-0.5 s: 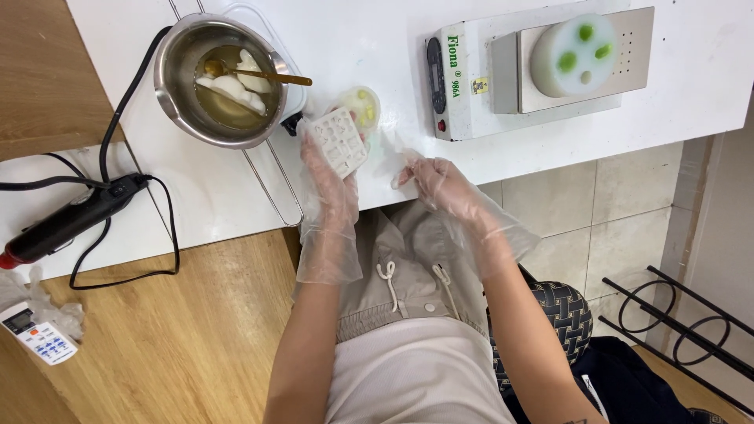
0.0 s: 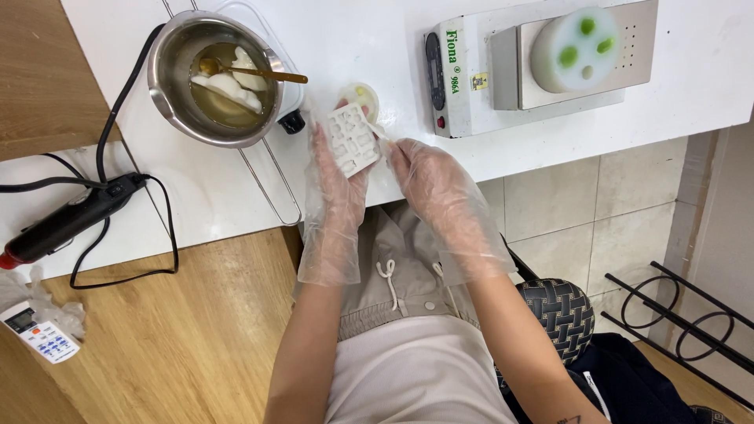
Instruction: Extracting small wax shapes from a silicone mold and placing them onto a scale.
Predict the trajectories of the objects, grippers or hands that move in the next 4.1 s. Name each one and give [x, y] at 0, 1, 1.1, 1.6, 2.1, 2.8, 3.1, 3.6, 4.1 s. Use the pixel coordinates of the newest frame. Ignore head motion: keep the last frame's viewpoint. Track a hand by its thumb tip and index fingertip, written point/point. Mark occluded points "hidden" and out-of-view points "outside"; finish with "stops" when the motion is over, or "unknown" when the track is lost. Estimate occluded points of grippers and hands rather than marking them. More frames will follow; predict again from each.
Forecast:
left hand: [312, 124]/[339, 102] [313, 117]/[348, 103] [311, 118]/[345, 103] [316, 115]/[345, 103] [319, 114]/[338, 100] [319, 110]/[335, 96] [310, 111]/[332, 97] stops
right hand: [393, 151]/[396, 152] [395, 135]/[401, 133] [394, 133]/[399, 131] [391, 130]/[395, 130] [379, 132]/[386, 136] [379, 129]/[383, 133] [389, 128]/[388, 152] [387, 146]/[388, 170] [400, 150]/[399, 174]

